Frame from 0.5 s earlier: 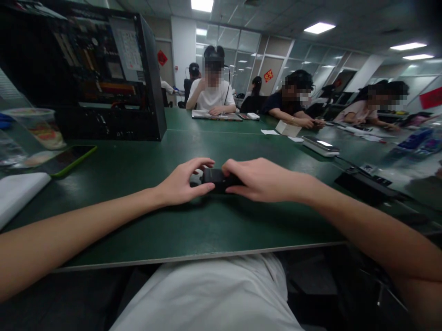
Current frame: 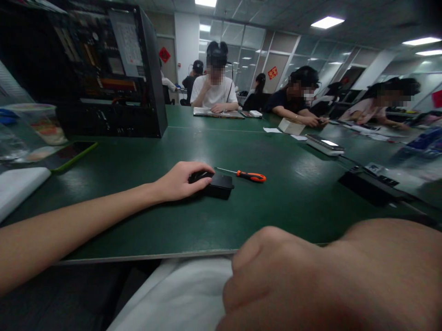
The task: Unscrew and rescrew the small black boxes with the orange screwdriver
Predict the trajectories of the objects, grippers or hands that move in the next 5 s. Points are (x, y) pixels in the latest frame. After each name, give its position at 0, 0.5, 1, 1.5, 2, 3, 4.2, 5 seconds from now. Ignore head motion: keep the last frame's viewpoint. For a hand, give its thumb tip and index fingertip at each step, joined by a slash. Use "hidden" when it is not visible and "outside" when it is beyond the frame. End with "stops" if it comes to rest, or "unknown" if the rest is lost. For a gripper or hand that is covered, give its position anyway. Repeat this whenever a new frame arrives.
orange and black screwdriver: (246, 175) (246, 175) (233, 173) (233, 174) (249, 145) (245, 144) (218, 136) (213, 135)
left hand: (211, 181)/(214, 175) (214, 185)/(217, 176) (215, 185)/(219, 168) (215, 181)/(209, 161) (218, 185)/(210, 161) (222, 184)/(210, 161) (223, 192)/(216, 164) (222, 193)/(212, 164)
right hand: outside (302, 269)/(289, 259) (235, 177)/(233, 174) (227, 169)/(224, 174) (251, 140)/(255, 132) (241, 138)/(242, 122) (211, 131)/(209, 120) (206, 128)/(202, 121)

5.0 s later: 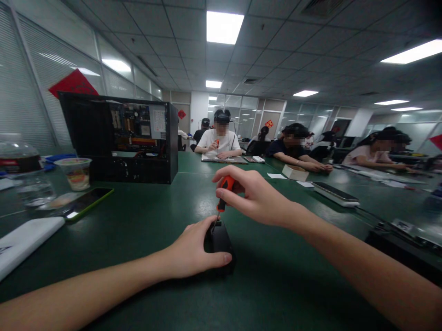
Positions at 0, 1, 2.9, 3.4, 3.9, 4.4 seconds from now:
orange and black screwdriver: (223, 200) (225, 202) (256, 222) (245, 218) (243, 218) (238, 208)
right hand: (217, 194)/(213, 185) (222, 197)/(216, 196) (253, 223)/(257, 226) (239, 223)/(233, 216) (237, 219)/(234, 221) (236, 207)/(233, 215)

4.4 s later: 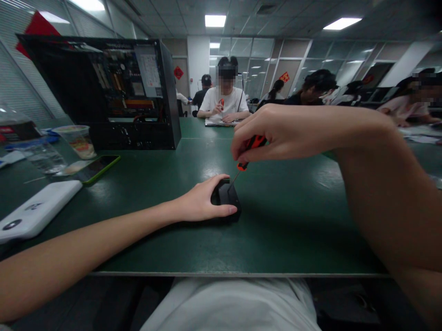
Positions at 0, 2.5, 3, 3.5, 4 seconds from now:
orange and black screwdriver: (246, 158) hidden (267, 214) (246, 169) (271, 231)
small black box with green circuit board: (229, 198) (223, 206) (221, 201) stops
left hand: (238, 211)/(231, 178) (235, 224)/(233, 204) (233, 214)/(230, 200) stops

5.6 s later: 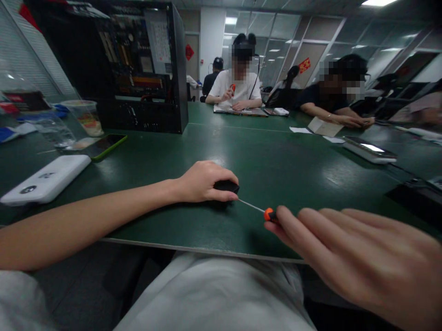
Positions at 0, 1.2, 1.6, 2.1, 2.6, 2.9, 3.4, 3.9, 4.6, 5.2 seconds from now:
orange and black screwdriver: hidden (278, 205) (254, 190) (254, 178) (259, 184) (261, 182) (258, 180) (254, 181) (260, 171) (245, 180)
small black box with green circuit board: (227, 188) (226, 187) (226, 188) (227, 186) (235, 191) (236, 189) (235, 187) (234, 189) (239, 193) (233, 190)
left hand: (238, 200)/(236, 188) (238, 201)/(236, 185) (234, 206)/(238, 184) (221, 189)/(222, 175) (230, 194)/(229, 179) (232, 193)/(230, 179) (232, 192)/(229, 179) (232, 192)/(229, 178) (234, 191)/(235, 179) (228, 160)/(221, 173)

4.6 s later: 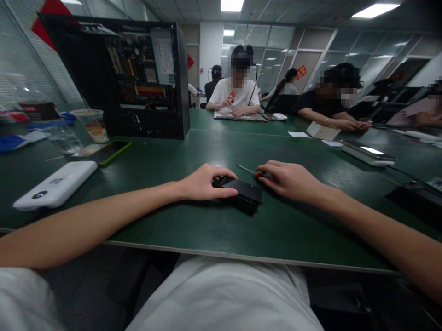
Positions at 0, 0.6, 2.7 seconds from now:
orange and black screwdriver: (261, 175) (253, 192) (253, 192)
small black box with green circuit board: (242, 196) (237, 193) (363, 170)
flat black box lid: hidden (230, 169) (230, 182)
left hand: (237, 194)/(238, 182) (231, 165)/(224, 177) (231, 177)/(231, 175)
right hand: (261, 178)/(256, 173) (255, 200)/(245, 177) unknown

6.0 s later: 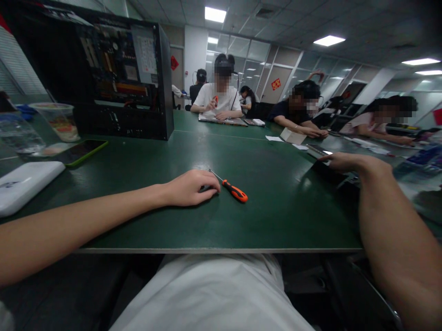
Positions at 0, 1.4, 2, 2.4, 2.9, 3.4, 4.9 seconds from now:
orange and black screwdriver: (232, 189) (231, 196) (228, 174) (236, 170) (234, 175) (255, 164) (260, 157)
small black box: hidden (307, 176) (219, 184) (224, 189) (214, 190) stops
left hand: (217, 193)/(222, 196) (219, 192)/(224, 187) (221, 172)/(221, 169) (224, 176)/(225, 168) (219, 175)/(214, 159) (221, 190)/(219, 165) (221, 188)/(221, 169)
right hand: (316, 158)/(318, 159) (307, 175)/(318, 173) (223, 194)/(226, 180) (231, 182)/(229, 164) (227, 186)/(223, 175) (258, 152)/(252, 164) (253, 137)/(262, 146)

